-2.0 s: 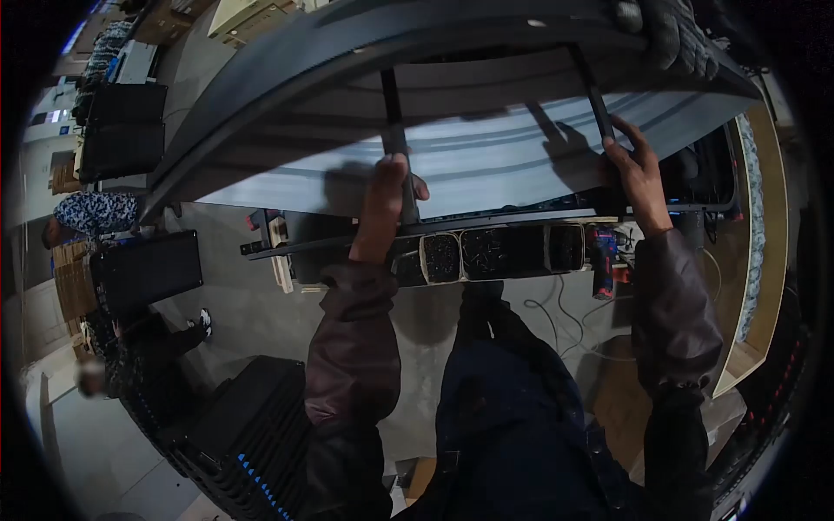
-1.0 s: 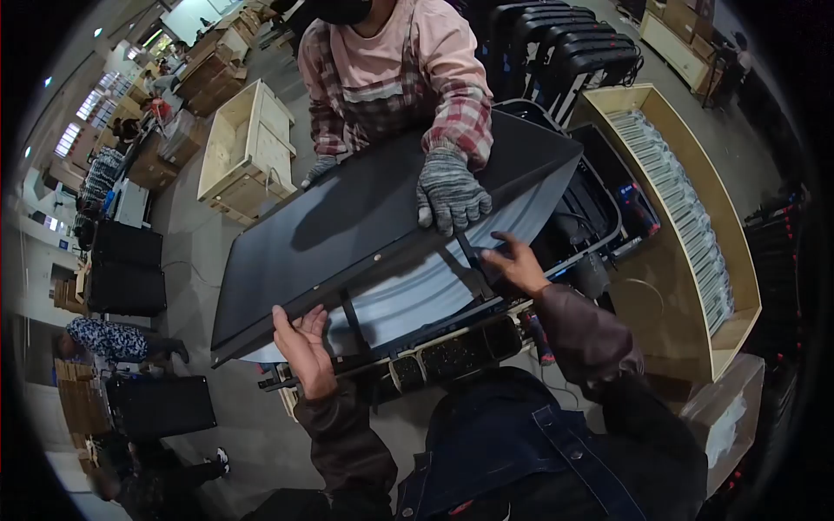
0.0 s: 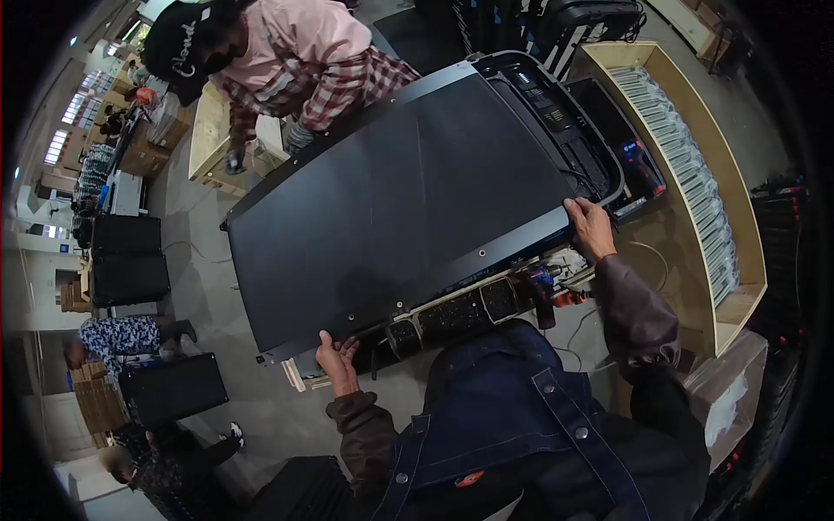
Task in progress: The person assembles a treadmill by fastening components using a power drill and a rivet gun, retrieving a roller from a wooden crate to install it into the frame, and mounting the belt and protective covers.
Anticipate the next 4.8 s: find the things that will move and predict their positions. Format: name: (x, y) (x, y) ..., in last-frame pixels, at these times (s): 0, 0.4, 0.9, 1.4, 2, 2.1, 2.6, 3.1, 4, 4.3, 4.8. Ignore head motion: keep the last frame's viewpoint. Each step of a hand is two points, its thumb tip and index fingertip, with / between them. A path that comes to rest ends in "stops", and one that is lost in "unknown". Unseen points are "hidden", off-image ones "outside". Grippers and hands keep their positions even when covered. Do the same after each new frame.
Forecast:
black treadmill deck with belt: (397, 208) (396, 210) (418, 220) (389, 211) stops
orange pneumatic screwdriver: (568, 298) (568, 298) (568, 298) (588, 306) (610, 355) (605, 355) (452, 358) (537, 310) (463, 240) (491, 258) (491, 260)
left hand: (320, 331)/(333, 331) (305, 333)/(321, 326) (300, 334)/(315, 328) (356, 353)/(364, 357) (356, 350)/(352, 353) (351, 354)/(349, 360) (396, 383)/(403, 373) (459, 351)/(455, 347) (448, 278)/(447, 275) (446, 292)/(448, 285) (378, 349)/(369, 347)
right hand: (568, 200)/(573, 209) (559, 225)/(563, 204) (576, 318)/(575, 318) (577, 301)/(576, 299) (625, 345)/(622, 336) (619, 345)/(612, 337) (456, 345)/(457, 319) (538, 293)/(540, 279) (454, 270)/(443, 246) (469, 264)/(474, 223) (420, 354)/(419, 347)

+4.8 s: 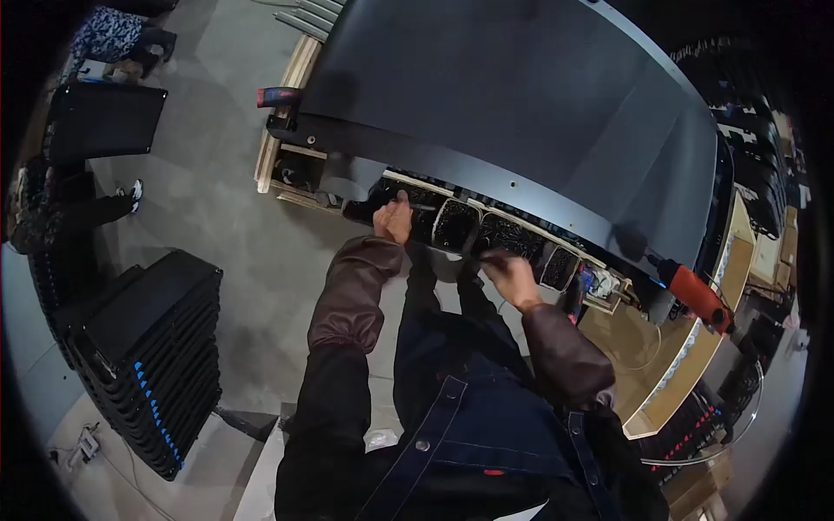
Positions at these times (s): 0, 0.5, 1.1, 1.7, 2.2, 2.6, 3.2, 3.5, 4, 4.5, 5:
orange pneumatic screwdriver: (693, 293) (693, 293) (693, 293) (693, 293) (708, 283) (706, 287) (709, 282) (711, 280) (703, 279) (669, 309) (612, 341)
L-shaped metal socket wrench: (414, 207) (391, 294) (479, 332) (571, 336) (593, 290) (594, 278) (585, 274) (588, 277) (561, 280) (517, 273) (460, 264)
left hand: (412, 211)/(402, 200) (397, 271)/(402, 278) (502, 289)/(499, 287) (595, 304)/(590, 293) (606, 242)/(613, 251) (616, 233)/(621, 234) (597, 235)/(598, 230) (608, 245)/(607, 230) (581, 250)/(568, 245) (377, 208)/(375, 204) (377, 208)/(375, 209)
right hand: (485, 266)/(484, 257) (447, 237)/(452, 237) (523, 291)/(525, 279) (607, 316)/(614, 307) (701, 274)/(717, 253) (693, 283)/(711, 262) (698, 275)/(706, 262) (705, 286)/(714, 245) (697, 267)/(714, 249) (662, 299)/(680, 277) (600, 338)/(623, 312)

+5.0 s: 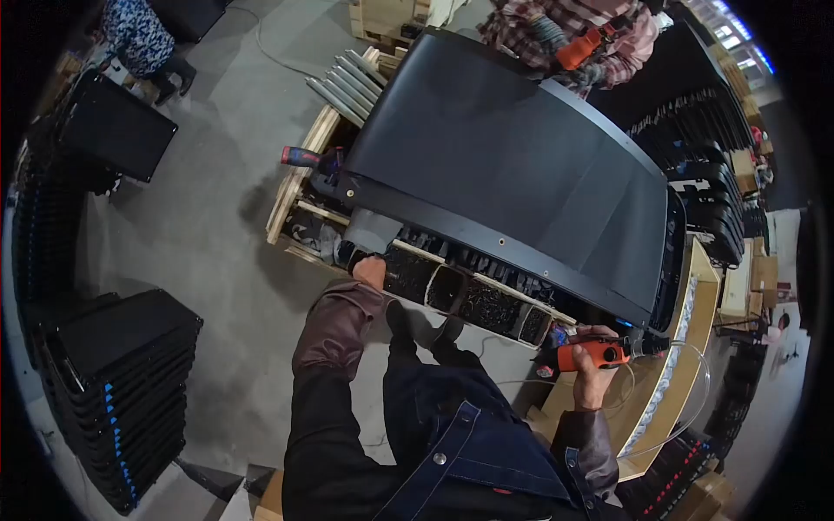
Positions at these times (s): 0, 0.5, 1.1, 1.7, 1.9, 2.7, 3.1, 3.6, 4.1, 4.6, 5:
orange pneumatic screwdriver: (589, 354) (604, 340) (626, 320) (602, 278) (577, 254) (563, 239) (563, 239) (563, 239) (563, 239) (563, 239) (558, 230)
L-shaped metal socket wrench: (454, 317) (399, 305) (524, 350) (507, 306) (502, 304) (415, 299) (413, 372) (439, 367) (518, 372) (487, 354) (475, 298)
left hand: (377, 271)/(374, 272) (419, 283)/(421, 283) (543, 327)/(545, 320) (510, 251)/(518, 265) (502, 246)/(514, 263) (417, 248)/(425, 250) (423, 343)/(421, 335) (444, 319)/(445, 325) (526, 335)/(520, 327) (503, 310)/(494, 307) (485, 247)/(495, 250)
right hand: (579, 350)/(594, 329) (602, 336)/(616, 312) (645, 315)/(645, 295) (595, 266)/(619, 246) (559, 243)/(589, 222) (501, 280)/(513, 267) (434, 297)/(438, 299) (454, 292)/(450, 285) (541, 337)/(543, 326) (532, 309)/(531, 297) (525, 233)/(552, 199)

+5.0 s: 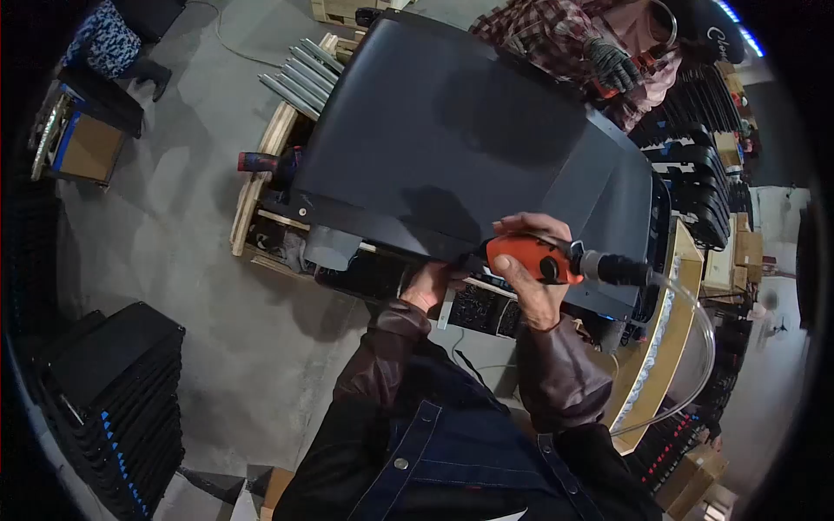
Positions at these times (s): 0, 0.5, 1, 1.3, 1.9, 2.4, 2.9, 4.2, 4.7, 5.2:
orange pneumatic screwdriver: (532, 258) (522, 252) (532, 251) (528, 246) (537, 242) (596, 338) (559, 379) (540, 357) stops
black pneumatic screwdriver: hidden hidden hidden hidden hidden hidden hidden hidden (603, 368) (623, 415)
L-shaped metal socket wrench: (447, 305) (440, 298) (443, 298) (440, 295) (366, 268) stops
left hand: (455, 251)/(466, 253) (452, 274)/(454, 257) (449, 270)/(455, 254) (449, 259)/(453, 249) (365, 270)/(363, 272) (413, 289)/(406, 288) (470, 313)/(459, 289) (460, 305)/(458, 301) (466, 299)/(464, 299) (475, 306)/(479, 306)
right hand: (494, 261)/(526, 218) (493, 252)/(516, 223) (499, 249)/(522, 229) (499, 264)/(519, 211) (514, 237)/(538, 206) (595, 329)/(614, 309) (551, 377)/(559, 373) (565, 349)/(564, 346) (607, 372)/(609, 368) (641, 411)/(638, 401)

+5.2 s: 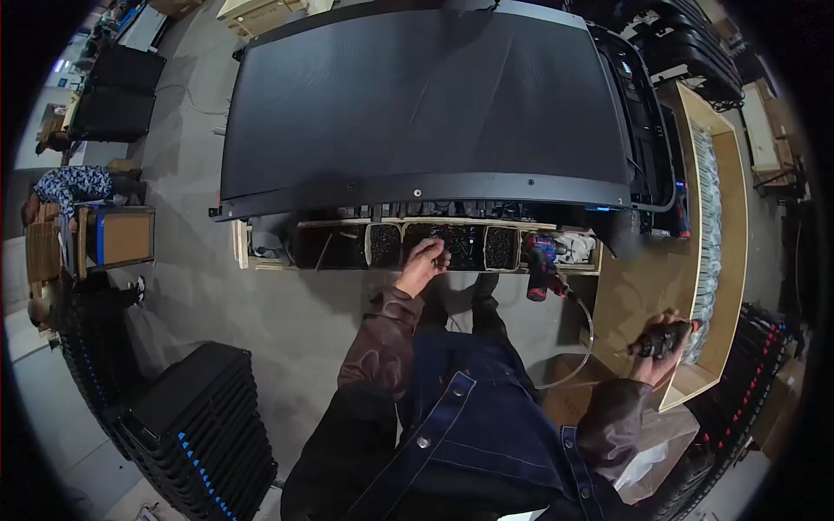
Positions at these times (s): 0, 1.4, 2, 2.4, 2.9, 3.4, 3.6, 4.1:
black pneumatic screwdriver: (662, 339) (697, 261) (708, 201) (701, 191) (691, 182) (679, 184) (685, 181) (687, 207)
left hand: (436, 244)/(444, 242) (608, 233)/(609, 238) (622, 200)/(627, 216) (593, 254)/(602, 259) (595, 258)/(599, 269) (592, 247)/(593, 250) (588, 238)/(591, 235) (563, 227)/(569, 224)
right hand: (688, 330)/(680, 316) (702, 253)/(707, 237) (676, 193)/(692, 174) (668, 180)/(682, 164) (655, 183)/(667, 160) (642, 183)/(657, 165) (652, 186)/(663, 159) (688, 197)/(685, 169)

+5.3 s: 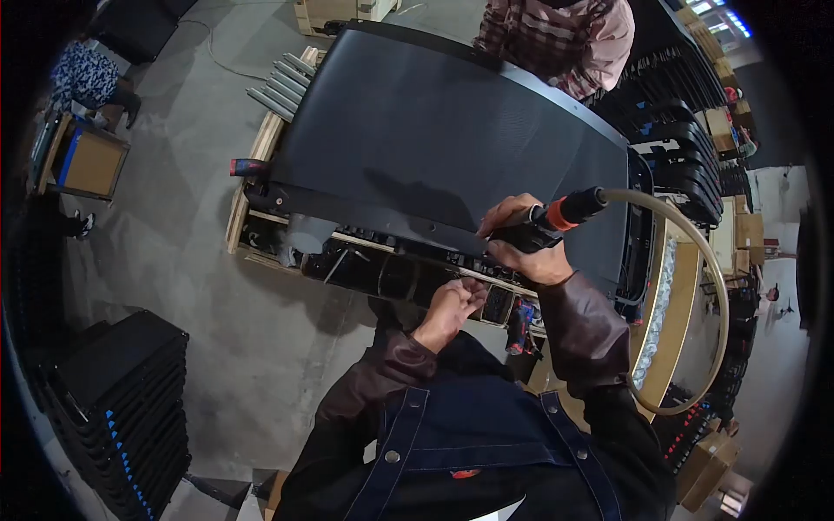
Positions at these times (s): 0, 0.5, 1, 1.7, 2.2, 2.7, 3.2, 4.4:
black pneumatic screwdriver: (537, 225) (532, 231) (572, 227) (474, 203) (265, 156) (228, 157) (237, 163) (604, 348)
left hand: (468, 284)/(473, 279) (470, 284)/(475, 288) (459, 282)/(466, 274) (371, 251)/(375, 242) (276, 199)/(288, 202) (304, 221)/(325, 242) (318, 237)/(337, 255) (442, 311)/(440, 306)
right hand: (492, 251)/(497, 222) (493, 251)/(498, 230) (534, 243)/(539, 209) (471, 180)/(476, 166) (235, 180)/(241, 146) (214, 193)/(207, 169) (223, 201)/(222, 174) (593, 349)/(597, 346)

